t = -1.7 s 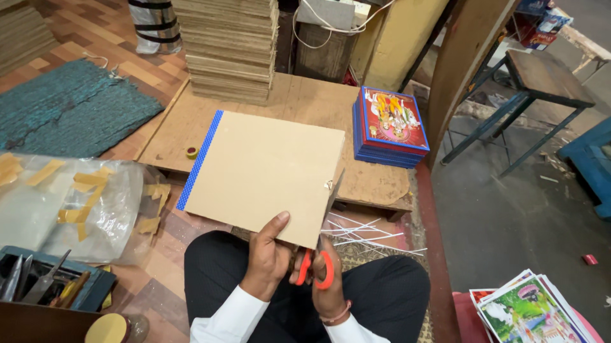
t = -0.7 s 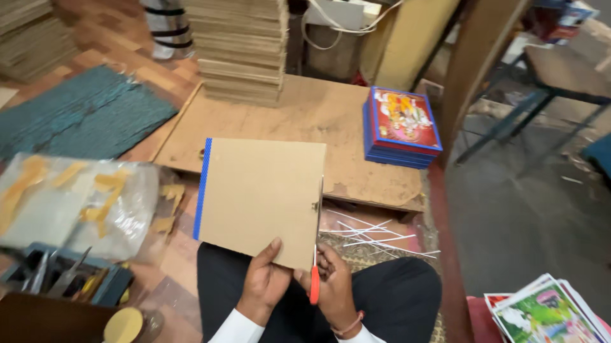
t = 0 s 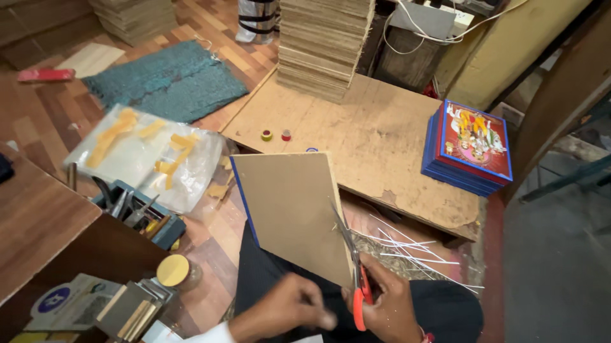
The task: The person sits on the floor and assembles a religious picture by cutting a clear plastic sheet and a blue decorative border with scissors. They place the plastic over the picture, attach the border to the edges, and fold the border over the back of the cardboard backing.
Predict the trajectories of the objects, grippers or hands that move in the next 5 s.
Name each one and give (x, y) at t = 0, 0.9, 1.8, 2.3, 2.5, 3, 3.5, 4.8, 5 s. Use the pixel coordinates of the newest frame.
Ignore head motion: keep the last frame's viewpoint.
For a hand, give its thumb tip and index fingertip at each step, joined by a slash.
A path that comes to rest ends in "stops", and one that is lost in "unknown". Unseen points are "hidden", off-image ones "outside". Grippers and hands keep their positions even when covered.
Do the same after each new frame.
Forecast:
cardboard-backed religious picture: (291, 212) (283, 235) (280, 233) (279, 233) (279, 233) (278, 235) (277, 236) (283, 237) (285, 240)
orange-handled scissors: (356, 267) (339, 265) (335, 257) (333, 253) (330, 250) (331, 250) (326, 245) (337, 245) (338, 242)
left hand: (332, 324)/(321, 318) (285, 222)/(285, 203) (282, 220)/(281, 206) (281, 223)/(281, 206) (281, 223)/(281, 206) (281, 224)/(284, 206) (283, 225)/(288, 205) (308, 241)/(309, 214) (313, 241)/(314, 206)
right hand: (347, 289)/(358, 254) (324, 301)/(341, 252) (320, 298)/(338, 243) (320, 306)/(336, 242) (318, 306)/(332, 235) (320, 284)/(331, 236) (310, 295)/(329, 229) (317, 281)/(331, 228) (317, 299)/(337, 223)

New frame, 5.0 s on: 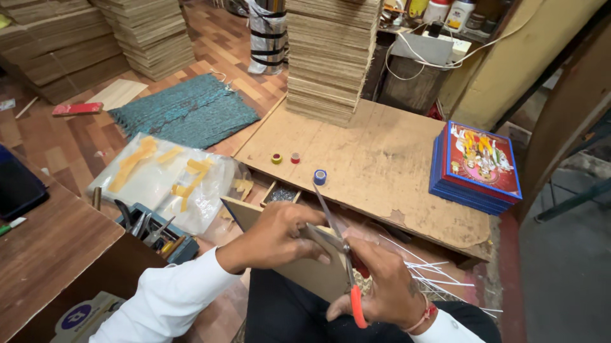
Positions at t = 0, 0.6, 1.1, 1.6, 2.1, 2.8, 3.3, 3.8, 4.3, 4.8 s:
cardboard-backed religious picture: (298, 257) (301, 248) (359, 180) (400, 182) (384, 197) stops
orange-handled scissors: (347, 257) (394, 233) (361, 277) stops
blue decorative tape roll: (320, 177) (320, 177) (320, 177) (320, 177) (320, 177) (320, 177) (320, 177) (333, 183) (370, 245) (368, 249)
left hand: (324, 259)/(325, 225) (316, 239)/(315, 221) (371, 171)/(370, 153) (363, 210)/(376, 202) (350, 221)/(348, 220) (330, 215)/(331, 218) (319, 189)/(308, 175) (336, 191)/(333, 182) (365, 253)/(366, 246) (373, 258)/(364, 260)
right hand: (329, 317)/(346, 240) (379, 269)/(392, 242) (371, 287)/(367, 278) (419, 221)/(417, 213) (399, 230)/(390, 234) (410, 231)/(430, 229) (340, 288)/(330, 270) (373, 248)/(374, 245) (379, 250)/(379, 244) (378, 255)/(380, 257)

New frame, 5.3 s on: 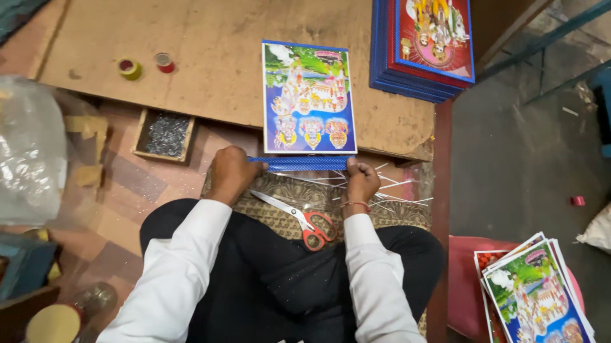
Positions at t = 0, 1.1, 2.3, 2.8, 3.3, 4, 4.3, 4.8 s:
left hand: (264, 165)/(245, 168) (268, 155)/(261, 155) (267, 154)/(262, 155) (266, 153)/(268, 152) (269, 150)/(268, 149) (279, 149)/(278, 149) (276, 151)/(281, 136) (277, 154)/(282, 139)
right hand: (351, 159)/(354, 164) (356, 158)/(359, 162) (356, 153)/(357, 160) (359, 153)/(360, 149) (283, 175)/(277, 150) (319, 204)/(321, 195) (308, 231)/(312, 217) (306, 226)/(315, 210)

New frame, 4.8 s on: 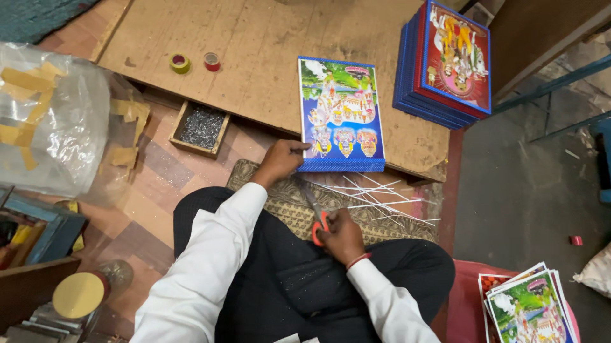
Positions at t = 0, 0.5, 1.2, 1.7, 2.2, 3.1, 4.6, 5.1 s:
cardboard-backed religious picture: (341, 113) (341, 113) (341, 113) (341, 113) (346, 117) (344, 147) (322, 151) (325, 155)
orange-handled scissors: (316, 212) (308, 214) (307, 208) (301, 221) (306, 229) stops
blue decorative tape roll: hidden hidden hidden (260, 93) (247, 92) stops
left hand: (302, 159)/(307, 146) (300, 159)/(308, 146) (302, 159)/(307, 146) (260, 99)/(258, 61) (277, 112)/(272, 100) (303, 138)/(293, 131) (305, 114)/(299, 119) (309, 120)/(300, 124)
right hand: (320, 230)/(330, 216) (313, 225)/(299, 221) (304, 221)/(302, 211) (302, 238)/(306, 225) (316, 154)/(315, 150) (385, 149)/(391, 146) (344, 129)/(347, 124) (342, 131)/(345, 125)

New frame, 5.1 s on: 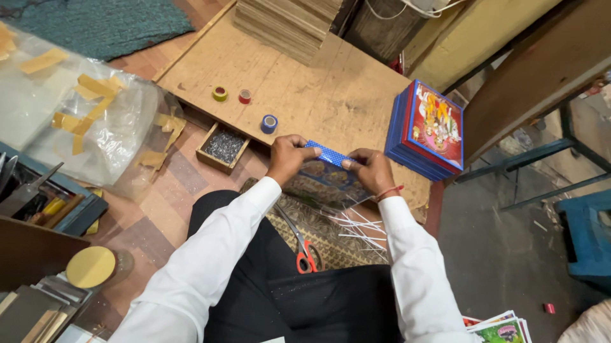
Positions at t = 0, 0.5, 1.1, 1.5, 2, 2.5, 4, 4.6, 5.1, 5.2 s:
cardboard-backed religious picture: (327, 179) (336, 178) (333, 181) (333, 178) (338, 171) (338, 167) (332, 166) (334, 166) stops
left hand: (317, 150)/(309, 153) (314, 149)/(305, 153) (314, 149)/(306, 153) (317, 144)/(310, 146) (317, 135)/(310, 144) (316, 140)/(314, 144) (322, 142)/(318, 148) stops
right hand: (342, 163)/(345, 160) (328, 173)/(326, 157) (383, 191)/(378, 180) (362, 204)/(367, 199) (296, 216)/(297, 209) (411, 200)/(412, 199) (364, 160)/(367, 157) (351, 168)/(351, 159) (373, 175)/(373, 171) (373, 171)/(373, 167)

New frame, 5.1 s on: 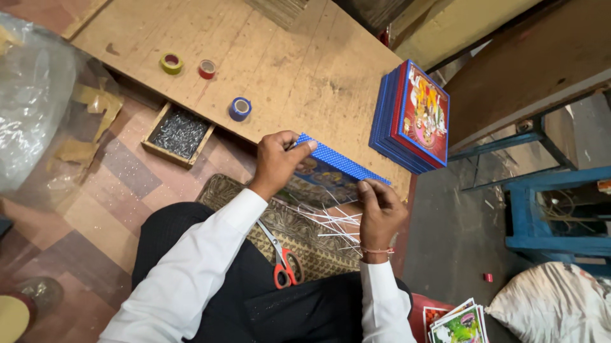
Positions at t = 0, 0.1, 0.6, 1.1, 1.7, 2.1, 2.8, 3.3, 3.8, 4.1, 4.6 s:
left hand: (314, 144)/(308, 152) (312, 145)/(307, 151) (315, 143)/(302, 156) (315, 143)/(301, 154) (316, 143)/(300, 155) (316, 142)/(306, 151) (316, 143)/(303, 153) (316, 143)/(298, 157) (315, 143)/(301, 156) (313, 147)/(307, 154) (305, 142)/(296, 145)
right hand: (367, 185)/(368, 181) (367, 181)/(367, 176) (359, 169)/(362, 169) (359, 170)/(361, 166) (356, 166)/(357, 163) (359, 160)/(359, 159) (356, 165)/(357, 166) (352, 166)/(354, 166) (349, 162)/(350, 162) (397, 159)/(398, 157) (349, 188)/(351, 172)

